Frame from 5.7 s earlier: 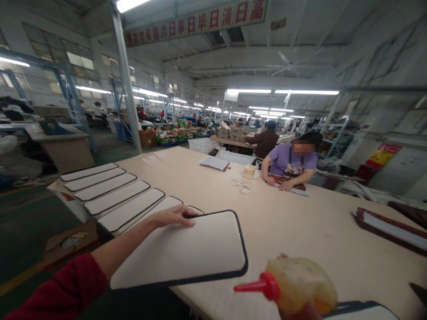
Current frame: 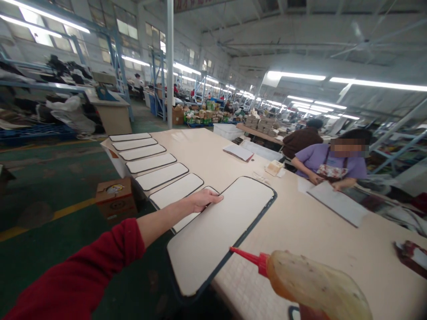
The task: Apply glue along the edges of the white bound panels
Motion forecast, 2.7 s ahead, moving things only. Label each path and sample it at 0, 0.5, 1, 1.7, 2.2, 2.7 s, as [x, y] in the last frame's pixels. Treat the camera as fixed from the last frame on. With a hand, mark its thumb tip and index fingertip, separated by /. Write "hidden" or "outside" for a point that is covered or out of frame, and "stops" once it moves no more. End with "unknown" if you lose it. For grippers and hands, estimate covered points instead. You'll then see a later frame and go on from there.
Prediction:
glue squeeze bottle with red nozzle: hidden hidden [347, 284] [339, 277] [310, 246] [289, 275]
white panel with dark binding: [220, 233] [224, 222] [212, 228] [210, 232] [228, 240] [228, 240]
left hand: [228, 199]/[224, 203] [233, 192]/[226, 194] [223, 199]/[221, 202] [220, 207]/[221, 207] [226, 222]/[237, 214] [230, 219]/[238, 209]

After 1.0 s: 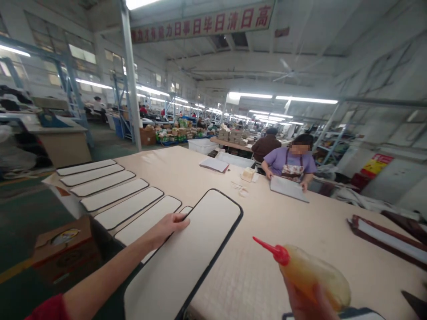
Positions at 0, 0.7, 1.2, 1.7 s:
glue squeeze bottle with red nozzle: [312, 276] [300, 272] [278, 248] [265, 286]
white panel with dark binding: [187, 258] [185, 263] [206, 266] [206, 265]
left hand: [195, 221]/[196, 224] [191, 231]/[195, 230] [202, 246]/[213, 233] [205, 241]/[214, 227]
right hand: [320, 272]/[314, 266] [304, 284]/[306, 257] [279, 252]/[287, 237] [273, 281]/[280, 254]

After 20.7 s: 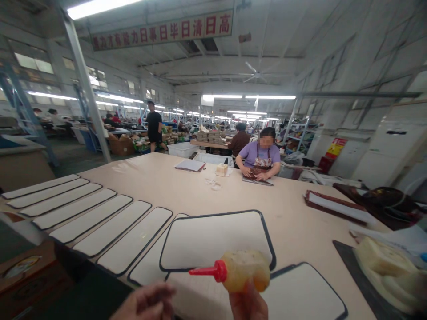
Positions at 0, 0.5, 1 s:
glue squeeze bottle with red nozzle: [242, 270] [270, 264] [302, 257]
white panel with dark binding: [215, 240] [207, 243] [167, 251]

